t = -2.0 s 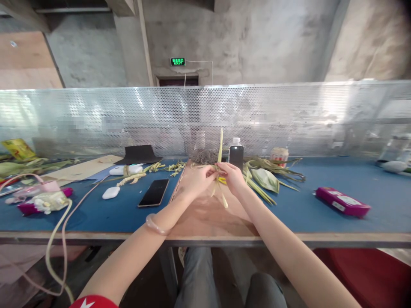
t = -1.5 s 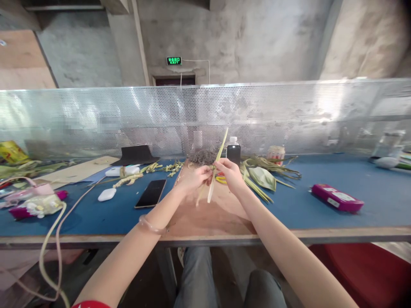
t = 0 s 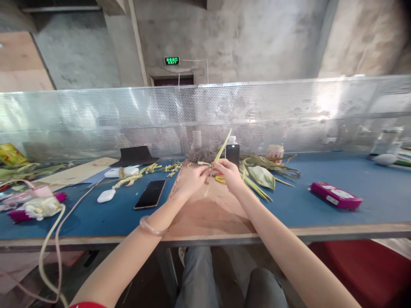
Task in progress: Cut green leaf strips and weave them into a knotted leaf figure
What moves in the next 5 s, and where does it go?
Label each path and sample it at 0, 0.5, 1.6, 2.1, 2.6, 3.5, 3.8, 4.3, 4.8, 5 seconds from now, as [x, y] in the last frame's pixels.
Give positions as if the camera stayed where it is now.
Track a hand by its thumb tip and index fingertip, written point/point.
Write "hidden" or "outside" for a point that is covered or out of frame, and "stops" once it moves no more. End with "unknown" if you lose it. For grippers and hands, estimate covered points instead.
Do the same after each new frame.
woven green leaf strips: [212, 168] [209, 166] [207, 167] [203, 169] [205, 170] [207, 170] [206, 171] [207, 171] [206, 170] [204, 171]
left hand: [211, 170]/[215, 173] [206, 167]/[211, 167] [209, 169]/[209, 166] [206, 169]/[203, 169] [202, 173]/[206, 171] [203, 174]/[206, 177] [200, 177]/[203, 173] [205, 173]/[201, 171] [206, 176]/[204, 172] [206, 176]/[206, 174]
right hand: [214, 162]/[215, 167] [212, 163]/[209, 160] [207, 171]/[204, 171] [214, 168]/[211, 162] [208, 177]/[201, 166] [207, 175]/[202, 163] [207, 175]/[202, 161] [207, 174]/[204, 159] [207, 176]/[202, 162] [207, 180]/[200, 163]

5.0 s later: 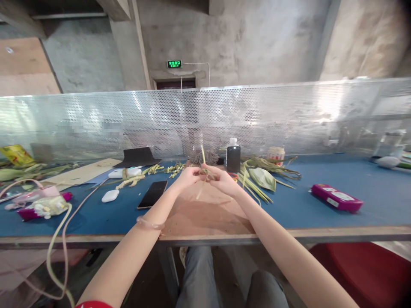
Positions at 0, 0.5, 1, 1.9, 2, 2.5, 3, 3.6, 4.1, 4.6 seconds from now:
left hand: [208, 177]/[208, 176] [207, 175]/[209, 174] [208, 173]/[211, 174] [210, 169]/[213, 166] [210, 169]/[212, 167] [204, 164]/[204, 167] [202, 168]/[203, 168] [205, 172]/[206, 170] [207, 168]/[206, 171] [207, 169]/[206, 171]
right hand: [209, 181]/[202, 164] [204, 179]/[202, 161] [209, 172]/[206, 160] [207, 176]/[204, 166] [207, 176]/[203, 169] [214, 165]/[207, 164] [201, 187]/[202, 176] [200, 189]/[196, 187] [210, 169]/[209, 172] [213, 167]/[212, 170]

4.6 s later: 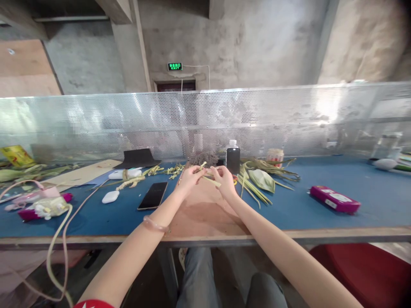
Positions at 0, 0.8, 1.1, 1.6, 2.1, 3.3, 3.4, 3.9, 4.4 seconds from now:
woven green leaf strips: [205, 174] [210, 172] [212, 173] [214, 176] [210, 177] [213, 175] stops
left hand: [207, 171]/[206, 172] [212, 178]/[211, 177] [214, 182]/[214, 180] [216, 182]/[216, 181] [212, 179]/[214, 179] [211, 183]/[211, 181] [210, 180]/[211, 176] [205, 174]/[209, 172] [209, 173]/[210, 174]
right hand: [213, 168]/[213, 171] [213, 169]/[212, 169] [213, 170]/[211, 170] [215, 170]/[215, 163] [215, 175]/[205, 168] [209, 175]/[209, 177] [210, 174]/[210, 176] [214, 170]/[214, 174] [213, 172]/[214, 174]

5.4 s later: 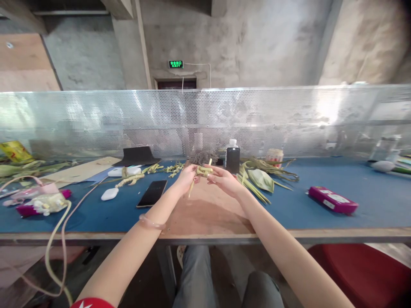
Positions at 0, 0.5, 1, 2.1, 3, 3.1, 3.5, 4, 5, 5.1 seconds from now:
right hand: [208, 176]/[204, 166] [210, 177]/[209, 158] [209, 179]/[209, 157] [208, 177]/[207, 160] [208, 178]/[206, 161] [209, 178]/[208, 159] [211, 177]/[209, 158] [212, 175]/[211, 156] [209, 177]/[207, 160] [210, 176]/[208, 159]

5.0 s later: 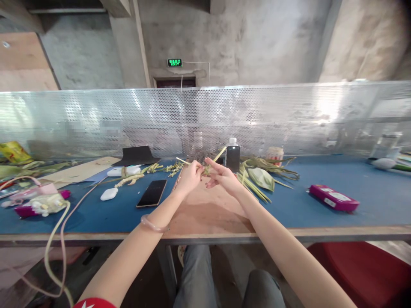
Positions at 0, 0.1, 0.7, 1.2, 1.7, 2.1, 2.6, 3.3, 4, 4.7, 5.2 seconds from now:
left hand: [202, 168]/[202, 170] [202, 168]/[201, 169] [203, 169]/[204, 171] [204, 168]/[205, 171] [212, 173]/[211, 169] [213, 177]/[213, 174] [208, 173]/[209, 175] [205, 168]/[204, 171] [202, 172]/[203, 171] [201, 170]/[204, 172] [206, 171]/[205, 169]
right hand: [209, 176]/[207, 159] [210, 175]/[208, 157] [211, 172]/[210, 171] [216, 172]/[215, 172] [216, 171]/[213, 171] [219, 165]/[219, 161] [213, 170]/[209, 166] [207, 175]/[205, 171] [212, 174]/[208, 176] stops

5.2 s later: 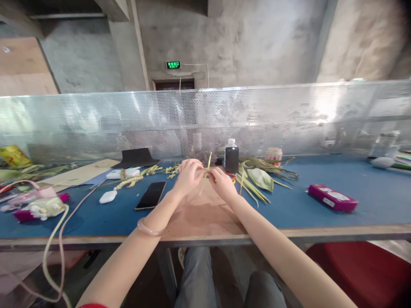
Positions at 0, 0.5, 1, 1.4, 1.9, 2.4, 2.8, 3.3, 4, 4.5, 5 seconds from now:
right hand: [210, 175]/[207, 177] [210, 174]/[206, 171] [209, 173]/[206, 171] [209, 175]/[204, 174] [209, 176]/[204, 174] [214, 173]/[205, 163] [209, 175]/[205, 177] [210, 174]/[208, 176] [212, 176]/[206, 174] [211, 173]/[209, 175] [211, 173]/[210, 174]

